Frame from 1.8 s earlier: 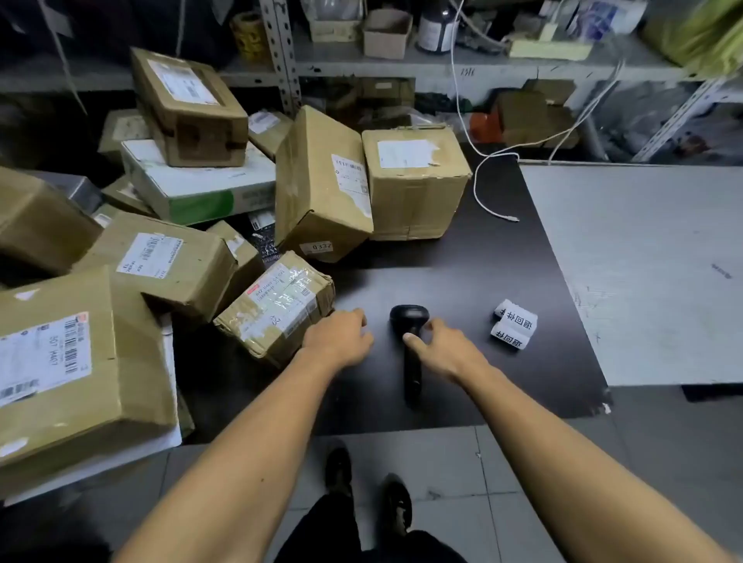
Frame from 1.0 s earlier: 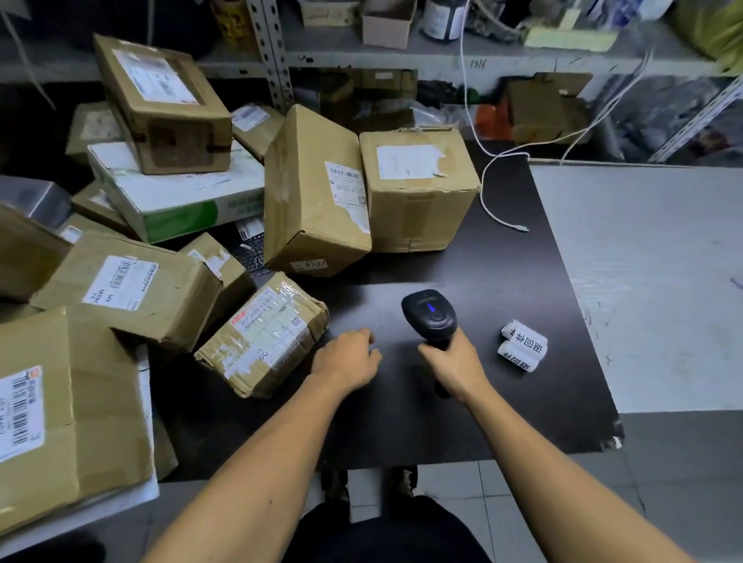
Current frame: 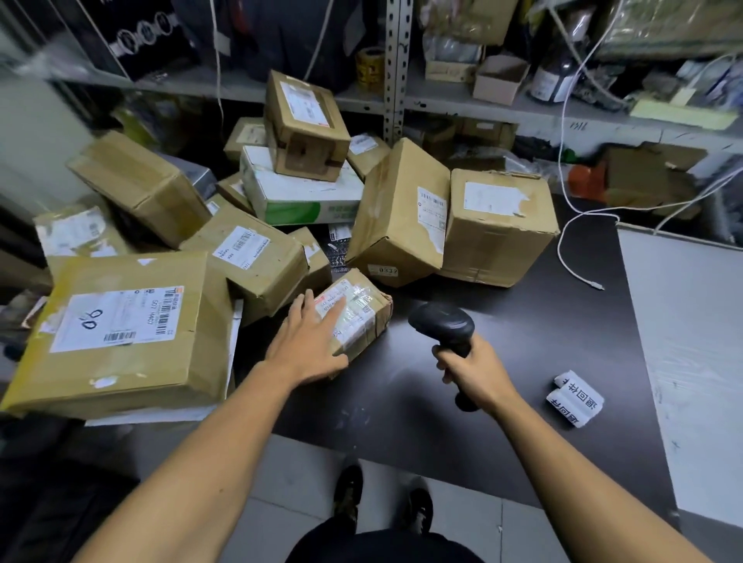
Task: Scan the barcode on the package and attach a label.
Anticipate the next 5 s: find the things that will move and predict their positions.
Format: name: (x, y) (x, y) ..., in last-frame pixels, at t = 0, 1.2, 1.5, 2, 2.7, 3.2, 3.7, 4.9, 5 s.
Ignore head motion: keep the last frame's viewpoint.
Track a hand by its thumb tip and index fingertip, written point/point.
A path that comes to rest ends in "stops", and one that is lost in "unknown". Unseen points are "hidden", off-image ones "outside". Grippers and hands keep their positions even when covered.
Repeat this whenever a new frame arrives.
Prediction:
black barcode scanner: (452, 345) (495, 337) (494, 333) (484, 370) (464, 382) (477, 391) stops
small taped cardboard package: (351, 315) (389, 326) (389, 325) (394, 325) (390, 328) stops
left hand: (346, 355)/(340, 293) (407, 368)/(378, 303) (406, 365)/(375, 299) (416, 355)/(369, 304) (409, 350)/(366, 301) (528, 373)/(526, 324) (552, 407)/(553, 361) (575, 408)/(560, 360) (573, 395)/(558, 358)
right hand: (437, 352)/(442, 350) (477, 349)/(491, 353) (480, 349)/(495, 354) (470, 375)/(473, 367) (448, 382)/(462, 377) (548, 401)/(563, 397) (578, 408)/(605, 400) (617, 387)/(616, 383) (600, 395)/(615, 380)

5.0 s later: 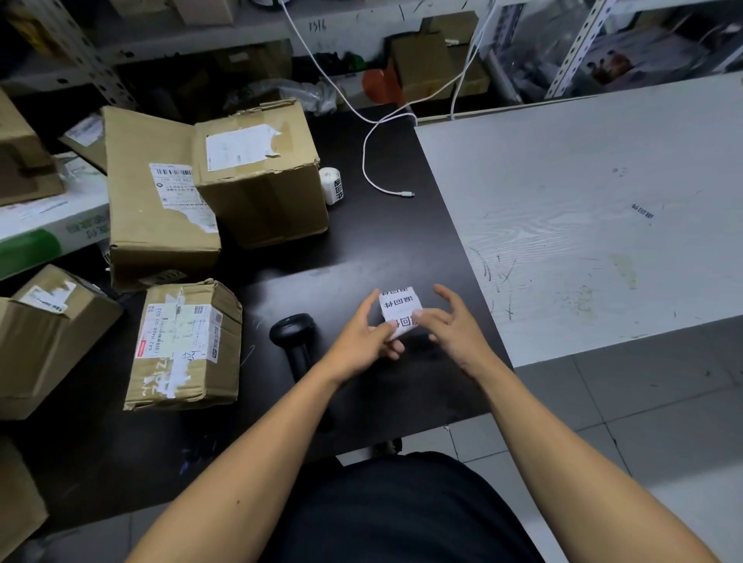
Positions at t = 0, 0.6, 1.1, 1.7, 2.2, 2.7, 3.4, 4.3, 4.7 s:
loose roll of white return labels: (401, 311) (406, 313) (411, 313) (422, 312) (419, 314) (410, 317) (414, 318) stops
single white return label: hidden hidden hidden hidden hidden hidden (446, 308) (316, 321) (193, 359)
left hand: (392, 321)/(376, 289) (404, 334)/(385, 283) (399, 306)/(387, 286) (416, 345)/(404, 294) (412, 336)/(401, 287) (405, 338)/(388, 279) (393, 340)/(379, 287) (301, 319)/(281, 272) (177, 357)/(130, 313)
right hand: (412, 312)/(429, 287) (424, 305)/(427, 287) (421, 314)/(431, 287) (441, 301)/(444, 285) (438, 306)/(446, 279) (403, 337)/(405, 305) (463, 294)/(465, 276) (328, 292)/(341, 273) (219, 326)/(221, 319)

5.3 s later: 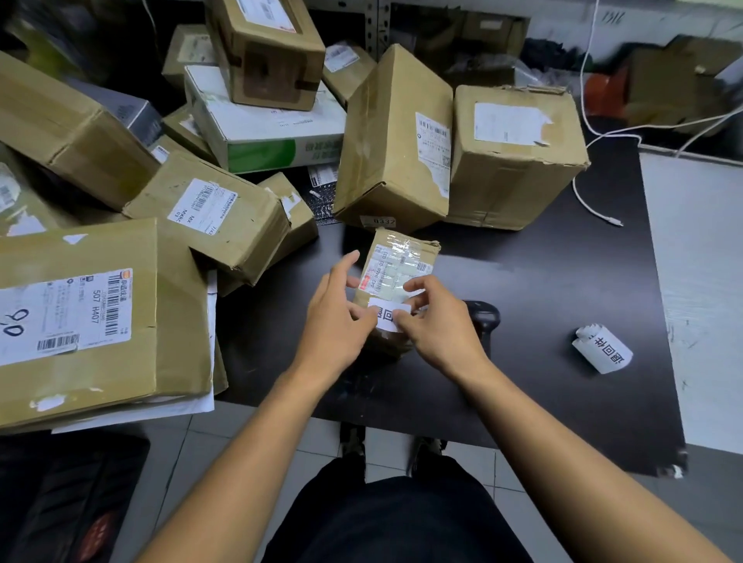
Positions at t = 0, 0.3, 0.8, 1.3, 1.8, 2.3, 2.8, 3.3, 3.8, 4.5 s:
small taped cardboard package: (395, 286) (395, 286) (395, 286) (395, 286) (394, 290) (384, 336) (319, 524) outside outside outside
single white return label: (389, 315) (383, 316) (386, 317) (386, 317) (390, 319) (379, 384) outside outside outside outside
left hand: (372, 307)/(354, 250) (376, 310)/(360, 251) (368, 299)/(345, 244) (369, 286)/(351, 247) (372, 322)/(374, 277) (365, 381)/(357, 329) outside/(279, 554) outside outside outside
right hand: (395, 309)/(403, 287) (383, 310)/(403, 282) (427, 314)/(447, 285) (438, 314)/(453, 291) (392, 326)/(415, 273) (381, 390)/(405, 321) outside/(335, 499) outside outside outside

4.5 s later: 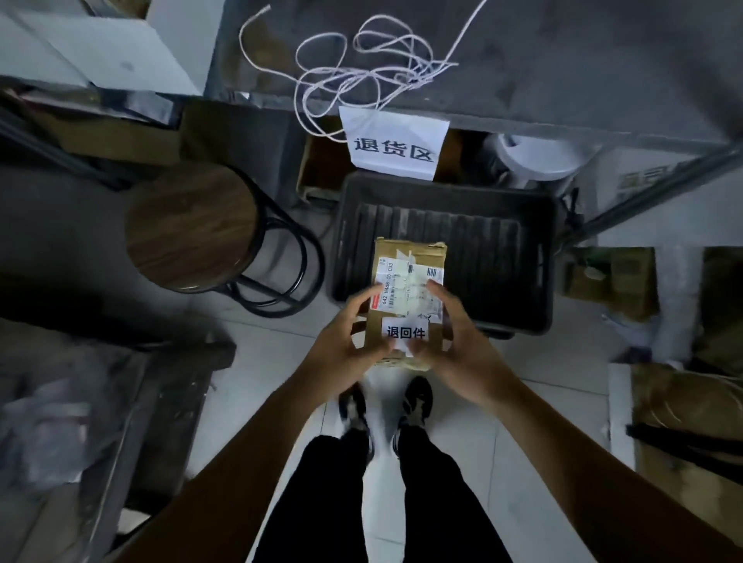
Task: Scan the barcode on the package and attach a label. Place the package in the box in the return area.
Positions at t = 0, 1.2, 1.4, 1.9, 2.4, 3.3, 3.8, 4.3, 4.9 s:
small taped cardboard package: (407, 302) (367, 219) (368, 218) (369, 218) (369, 218) (369, 218) hidden hidden hidden
single white return label: (405, 332) (364, 232) (364, 232) (368, 235) (368, 235) (368, 235) hidden hidden hidden
left hand: (396, 343)/(383, 287) (363, 239)/(359, 207) (360, 237)/(356, 208) (365, 233)/(358, 204) (417, 243)/(415, 195) unknown
right hand: (401, 340)/(424, 279) (368, 232)/(378, 209) (367, 233)/(378, 206) (380, 228)/(388, 201) (440, 261)/(462, 207) unknown

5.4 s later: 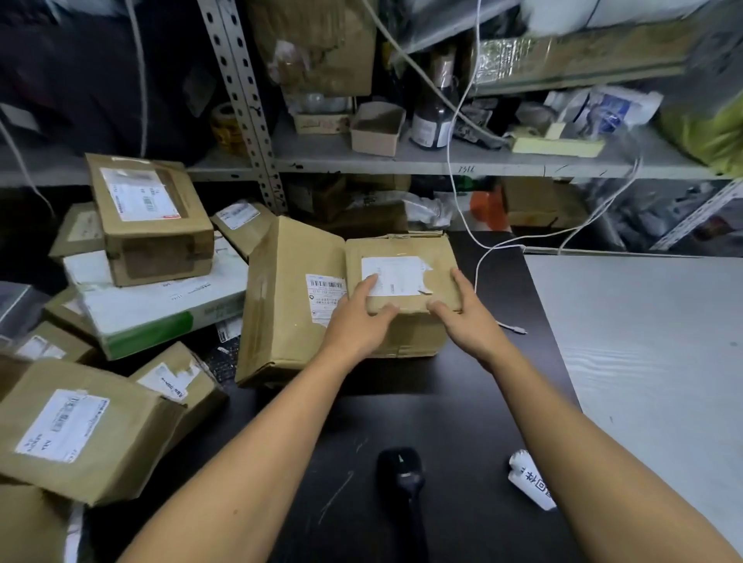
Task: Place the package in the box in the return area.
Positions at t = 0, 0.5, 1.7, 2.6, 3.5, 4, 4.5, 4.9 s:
black barcode scanner: (407, 501) (407, 501) (407, 501) (439, 497) outside outside outside outside
square cardboard box with torn white label: (402, 290) (431, 321) outside (277, 552) outside outside outside outside
left hand: (393, 301)/(373, 273) (405, 363)/(398, 315) outside outside/(186, 551) outside/(231, 562) outside/(223, 554) outside/(238, 544) outside/(241, 548)
right hand: (431, 298)/(453, 266) (464, 369)/(500, 314) outside/(349, 541) (420, 533)/(422, 512) outside outside outside outside

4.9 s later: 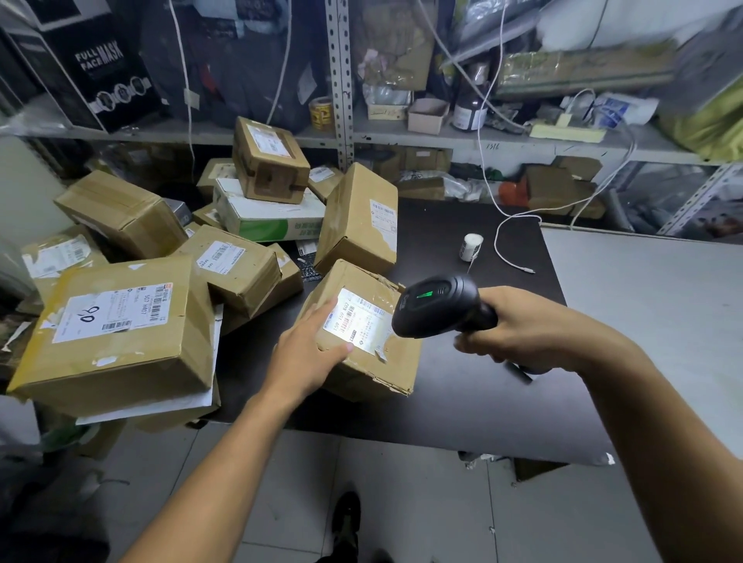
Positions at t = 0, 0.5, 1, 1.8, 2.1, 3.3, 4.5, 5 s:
black barcode scanner: (467, 317) (483, 323) (480, 328) (487, 329) (444, 357) (426, 351) stops
loose roll of white return labels: (525, 371) (525, 371) (525, 371) (525, 371) (525, 371) (525, 371) (536, 358) (538, 349)
square cardboard box with torn white label: (360, 330) (361, 331) (362, 335) (349, 332) (338, 334) (346, 316) stops
left hand: (347, 344)/(333, 295) (348, 346)/(334, 296) (350, 355)/(335, 302) (330, 350)/(306, 304) (318, 338)/(299, 307) (378, 296)/(379, 270) (520, 363)/(507, 337) (528, 347)/(520, 320)
right hand: (457, 341)/(461, 333) (470, 346)/(473, 336) (462, 351)/(463, 337) (469, 334)/(474, 328) (433, 361)/(436, 357) (450, 337)/(466, 326) (560, 354)/(566, 342) (549, 345)/(556, 334)

